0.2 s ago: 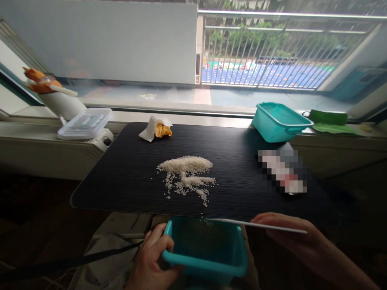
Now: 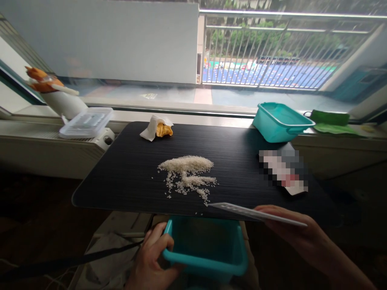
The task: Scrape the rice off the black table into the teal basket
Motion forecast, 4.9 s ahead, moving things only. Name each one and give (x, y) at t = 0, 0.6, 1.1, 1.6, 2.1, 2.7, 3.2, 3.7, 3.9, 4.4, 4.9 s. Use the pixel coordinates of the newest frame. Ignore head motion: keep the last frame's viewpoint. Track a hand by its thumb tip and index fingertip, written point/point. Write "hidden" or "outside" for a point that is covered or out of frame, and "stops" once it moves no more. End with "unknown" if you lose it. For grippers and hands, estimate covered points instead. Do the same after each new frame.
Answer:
white slotted plastic scraper: (257, 214) (248, 210) (247, 211) (239, 220) (247, 199) (236, 210) (224, 211) (209, 201) (212, 202) (203, 211) (190, 195)
teal plastic basket: (206, 248) (205, 247) (204, 247) (204, 248) (203, 247) (203, 248) (196, 244) (186, 240) (187, 240) (185, 239) (176, 239)
left hand: (173, 257)/(169, 260) (172, 257)/(168, 259) (171, 257)/(167, 259) (172, 259)/(168, 259) (170, 257)/(167, 258) (170, 257)/(166, 259) (164, 259)/(159, 260) (155, 255)/(151, 257) (157, 254)/(152, 255) (155, 255)/(150, 256) (147, 256)/(141, 259)
right hand: (265, 220)/(254, 217) (257, 216)/(246, 212) (255, 212)/(245, 209) (248, 219)/(237, 221) (254, 207)/(245, 201) (245, 213)/(235, 213) (232, 213)/(223, 214) (218, 203)/(210, 202) (221, 207)/(213, 207) (212, 209)/(204, 213) (198, 200)/(192, 200)

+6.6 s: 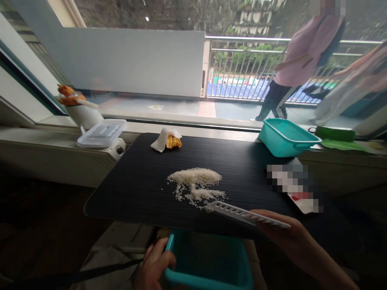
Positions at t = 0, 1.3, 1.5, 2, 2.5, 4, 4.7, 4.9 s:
white slotted plastic scraper: (247, 216) (247, 206) (245, 212) (244, 220) (244, 219) (234, 219) (226, 210) (226, 224)
teal plastic basket: (209, 261) (205, 261) (205, 260) (205, 261) (204, 263) (202, 263) (200, 263) (199, 261)
left hand: (173, 277)/(169, 277) (169, 277)/(166, 275) (168, 279)/(166, 278) (169, 278)/(165, 279) (169, 277)/(166, 277) (167, 278)/(165, 277) stops
right hand: (257, 222)/(246, 217) (255, 215)/(246, 210) (255, 218)/(245, 213) (253, 224)/(242, 219) (254, 225)/(243, 222) (243, 221)/(233, 218) (237, 219)/(229, 217) (236, 224)/(227, 225)

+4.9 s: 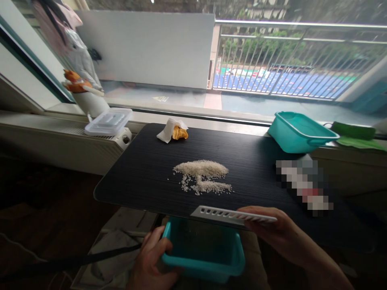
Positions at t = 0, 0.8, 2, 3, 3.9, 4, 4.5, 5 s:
white slotted plastic scraper: (234, 216) (230, 203) (213, 185) (218, 206) (232, 192) (232, 192) (237, 207) (239, 212)
teal plastic basket: (203, 248) (203, 248) (189, 242) (189, 242) (195, 244) (200, 246) (204, 248) (201, 246)
left hand: (170, 261)/(168, 260) (169, 258)/(167, 260) (161, 255)/(155, 258) (162, 255)/(156, 257) (165, 257)/(161, 257) (168, 259)/(165, 260) (171, 260)/(169, 260) (170, 257)/(168, 258)
right hand: (245, 216)/(235, 216) (240, 209)/(230, 208) (221, 194)/(214, 191) (228, 214)/(220, 213) (241, 202)/(233, 198) (242, 201)/(233, 198) (248, 212)/(238, 209) (251, 221)/(241, 218)

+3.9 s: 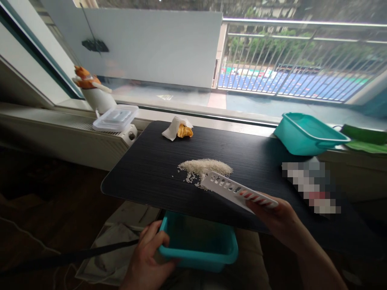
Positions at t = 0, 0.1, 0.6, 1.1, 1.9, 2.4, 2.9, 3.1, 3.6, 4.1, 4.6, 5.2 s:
white slotted plastic scraper: (237, 191) (237, 191) (242, 207) (244, 211) (227, 215) (272, 192) (286, 189) (293, 171) (275, 215) (263, 203) (256, 207) (289, 230)
teal plastic basket: (198, 241) (203, 243) (207, 246) (204, 243) (202, 241) (212, 248) (214, 250) (215, 251) (219, 252) stops
left hand: (168, 252)/(165, 252) (171, 255)/(169, 255) (174, 255)/(172, 255) (174, 253)/(171, 253) (174, 251)/(170, 252) (179, 256)/(177, 256) (181, 255)/(180, 256) (182, 257)/(181, 258) (187, 256)/(185, 255) (184, 255)/(183, 256) (183, 256)/(181, 257) (186, 257)/(185, 258)
right hand: (246, 201)/(237, 197) (247, 201)/(238, 197) (253, 212)/(243, 208) (256, 221)/(245, 217) (238, 217)/(228, 220) (280, 202)/(271, 194) (292, 198)/(286, 191) (294, 181)/(292, 178) (285, 225)/(272, 214) (272, 210)/(259, 203) (266, 216)/(252, 210) (301, 243)/(286, 231)

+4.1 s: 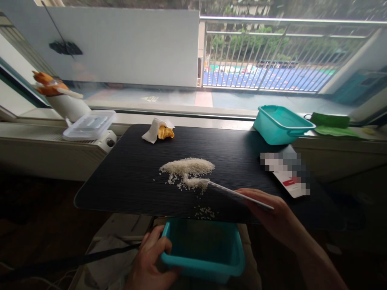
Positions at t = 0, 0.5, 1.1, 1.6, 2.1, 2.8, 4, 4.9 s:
white slotted plastic scraper: (239, 196) (232, 201) (263, 218) (252, 223) (241, 221) (225, 204) (212, 205) (227, 209)
teal plastic basket: (203, 250) (201, 249) (204, 249) (202, 248) (200, 247) (199, 246) (196, 246) (192, 250)
left hand: (169, 259)/(167, 260) (168, 260)/(164, 261) (171, 260)/(169, 262) (169, 260)/(166, 262) (166, 259)/(163, 262) (166, 259)/(163, 260) (164, 261)/(159, 261) (161, 269)/(155, 272)
right hand: (247, 201)/(236, 196) (241, 208)/(228, 204) (273, 229)/(261, 220) (262, 227)/(250, 226) (251, 223)/(240, 224) (237, 209)/(228, 212) (221, 206)/(214, 209) (238, 215)/(227, 213)

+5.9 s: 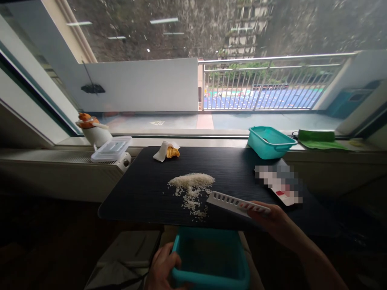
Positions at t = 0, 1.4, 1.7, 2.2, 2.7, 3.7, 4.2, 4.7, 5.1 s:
white slotted plastic scraper: (237, 205) (234, 211) (229, 205) (230, 205) (223, 204) (227, 205) (222, 202) (229, 211) (221, 202)
teal plastic basket: (210, 258) (215, 250) (210, 253) (209, 252) (207, 253) (207, 253) stops
left hand: (180, 278)/(177, 277) (184, 271)/(183, 265) (179, 271)/(176, 267) (179, 270)/(175, 267) (178, 270)/(174, 269) stops
right hand: (246, 211)/(238, 208) (243, 210)/(236, 214) (239, 207)/(232, 210) (239, 209)/(234, 207) (232, 209)/(227, 209) (234, 207)/(228, 207) (229, 204)/(223, 204) (238, 214)/(233, 216) (230, 207)/(225, 208)

